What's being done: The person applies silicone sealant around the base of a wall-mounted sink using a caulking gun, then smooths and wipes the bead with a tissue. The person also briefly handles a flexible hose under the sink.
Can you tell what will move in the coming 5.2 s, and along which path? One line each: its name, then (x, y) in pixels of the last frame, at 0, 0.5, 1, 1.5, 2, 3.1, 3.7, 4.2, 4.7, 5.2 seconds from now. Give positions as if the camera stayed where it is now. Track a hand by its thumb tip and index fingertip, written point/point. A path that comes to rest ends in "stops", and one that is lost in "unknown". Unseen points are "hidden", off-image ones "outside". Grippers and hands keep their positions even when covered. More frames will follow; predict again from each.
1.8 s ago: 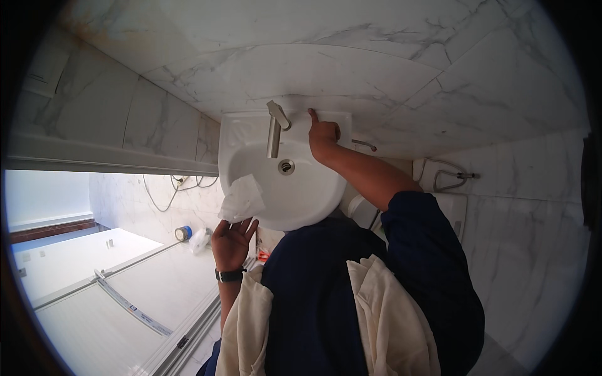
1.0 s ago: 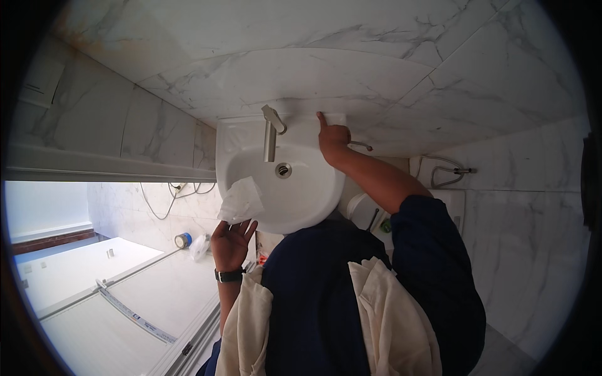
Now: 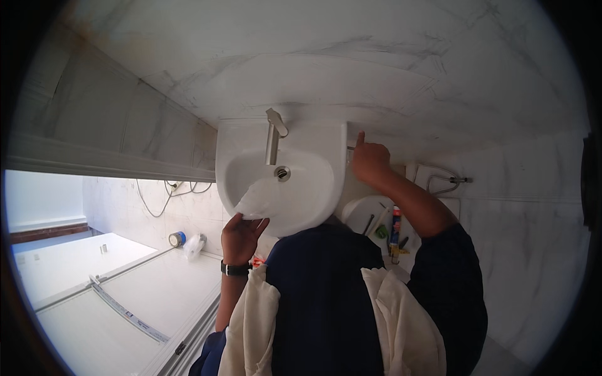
white tissue: (262, 200) (281, 192) (267, 198) (263, 194) (281, 200) (273, 202) (284, 204) (276, 189) (272, 206) (258, 204)
left hand: (238, 214)/(251, 204) (252, 199)/(266, 191) (233, 201)/(257, 194) (270, 217)/(273, 195) (281, 222)/(285, 212) (246, 219)/(262, 189) (265, 201)/(275, 188) (261, 195)/(271, 186) (261, 204)/(266, 197) (243, 212)/(246, 200)
right hand: (362, 161)/(360, 131) (325, 210)/(308, 184) (299, 225)/(281, 200) (287, 231)/(273, 198) (298, 219)/(289, 211) (297, 217)/(291, 210) (307, 219)/(303, 212) (278, 221)/(276, 200) (280, 230)/(285, 221) (340, 181)/(344, 174)

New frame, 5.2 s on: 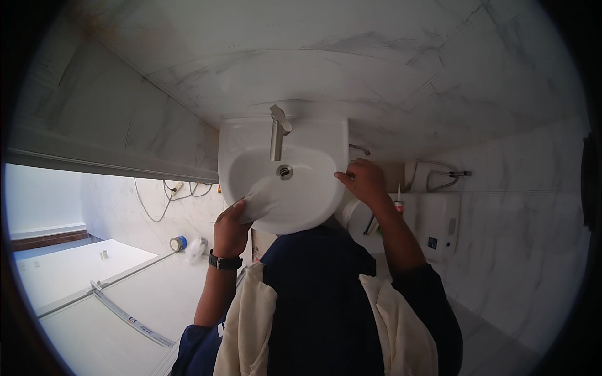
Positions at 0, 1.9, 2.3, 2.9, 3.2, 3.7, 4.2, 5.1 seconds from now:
white tissue: (262, 200) (284, 201) (288, 197) (287, 199) (291, 199) (314, 176) (304, 188) (309, 181)
left hand: (248, 209)/(250, 197) (262, 202)/(267, 194) (266, 200)/(269, 192) (265, 204)/(268, 195) (270, 200)/(274, 193) (299, 177)/(305, 169) (289, 181)/(302, 177) (288, 173)/(293, 166)
right hand: (343, 176)/(346, 169) (335, 140)/(327, 119) (346, 142)/(340, 119) (347, 144)/(345, 121) (367, 153)/(366, 136) (361, 181)/(337, 167) (319, 207)/(303, 181) (371, 147)/(361, 145)

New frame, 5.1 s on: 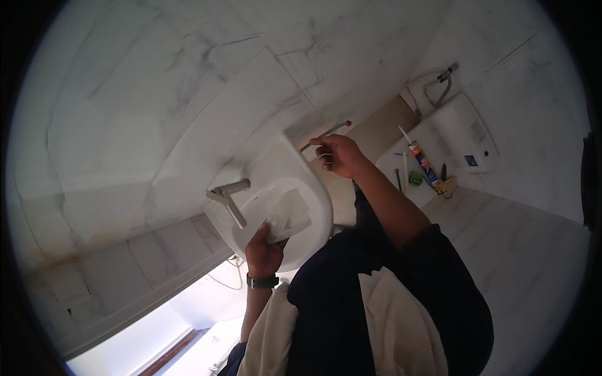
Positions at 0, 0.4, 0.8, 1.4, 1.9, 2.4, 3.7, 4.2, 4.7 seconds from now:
white tissue: (288, 216) (284, 207) (282, 203) (284, 206) (287, 215) (284, 219) (280, 230) (277, 236) (277, 238)
left hand: (263, 225)/(267, 213) (260, 216)/(268, 207) (257, 213)/(267, 204) (260, 218)/(267, 207) (264, 226)/(270, 216) (263, 231)/(269, 219) (262, 240)/(266, 228) (259, 246)/(262, 233) (258, 248)/(261, 235)
right hand: (324, 138)/(314, 144) (297, 135)/(291, 140) (292, 134)/(290, 140) (294, 132)/(292, 138) (293, 131)/(293, 135) (290, 136)/(292, 139) (279, 159)/(293, 132) (296, 163)/(299, 144) (288, 149)/(293, 132)

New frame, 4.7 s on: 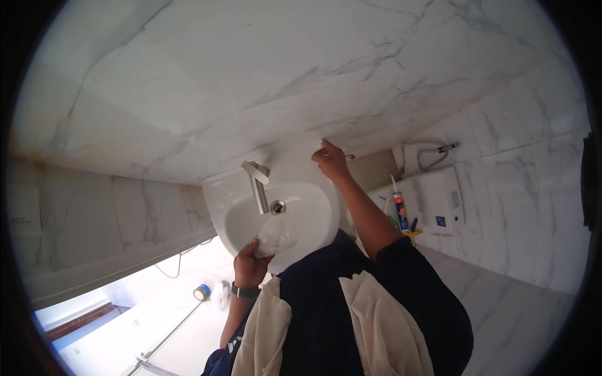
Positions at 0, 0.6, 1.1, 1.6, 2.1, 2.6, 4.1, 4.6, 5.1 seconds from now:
white tissue: (276, 237) (274, 240) (274, 238) (273, 238) (281, 233) (286, 238) (289, 250) stops
left hand: (254, 241)/(256, 229) (253, 245)/(257, 233) (251, 243)/(256, 232) (253, 242)/(255, 229) (256, 238)/(266, 226) (273, 238)/(280, 226) (267, 254)/(275, 243) (272, 265)/(277, 254) (273, 260)/(279, 249)
right hand: (313, 156)/(319, 144) (307, 159)/(324, 141) (295, 168)/(308, 143) (311, 168)/(316, 149) (315, 226)/(298, 212) (304, 263)/(284, 236) (314, 192)/(319, 163) (286, 181)/(298, 152) (285, 177)/(297, 150)

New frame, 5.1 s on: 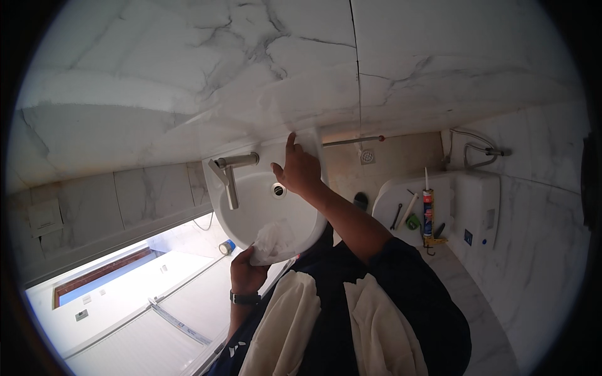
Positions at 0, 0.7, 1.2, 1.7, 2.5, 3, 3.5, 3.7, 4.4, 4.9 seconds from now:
white tissue: (273, 243) (289, 234) (317, 229) (318, 230) (250, 277) (219, 284) (220, 271) (220, 279) (225, 275) (212, 270)
left hand: (249, 248)/(261, 237) (263, 233)/(274, 222) (290, 221)/(301, 215) (289, 225)/(305, 216) (237, 267)/(253, 260) (209, 273)/(220, 266) (203, 268)/(214, 261) (204, 272)/(215, 265) (210, 269)/(222, 264) (199, 267)/(207, 261)
right hand: (276, 166)/(293, 135) (327, 226)/(315, 206) (346, 230)/(336, 221) (349, 230)/(346, 218) (262, 282)/(256, 282) (227, 291)/(222, 290) (226, 289)/(228, 280) (231, 273)/(232, 273) (229, 269)/(228, 262) (218, 262)/(218, 255)

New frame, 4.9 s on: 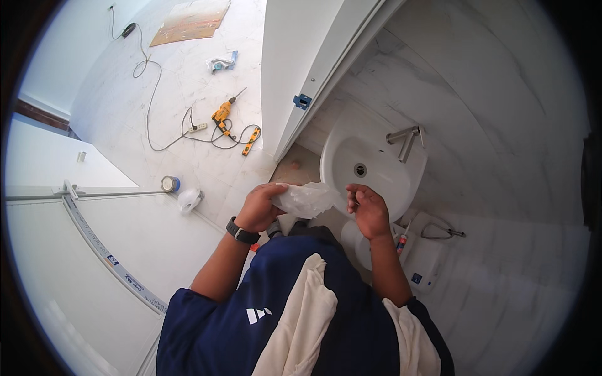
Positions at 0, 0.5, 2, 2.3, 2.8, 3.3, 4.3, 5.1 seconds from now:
white tissue: (305, 199) (276, 199) (190, 93) (186, 89) (182, 91) (190, 92) (190, 81) (189, 77)
left hand: (282, 186)/(297, 186) (259, 190)/(270, 185) (181, 85)/(194, 84) (181, 80)/(196, 81) (184, 92)/(194, 86) (185, 91)/(199, 88) (185, 82)/(194, 68) (181, 80)/(192, 69)
right hand: (361, 193)/(348, 187) (298, 191)/(298, 189) (202, 89)/(203, 88) (194, 89)/(195, 85) (196, 87)/(190, 86) (198, 97)/(196, 87) (207, 87)/(208, 78) (190, 82)/(199, 83)

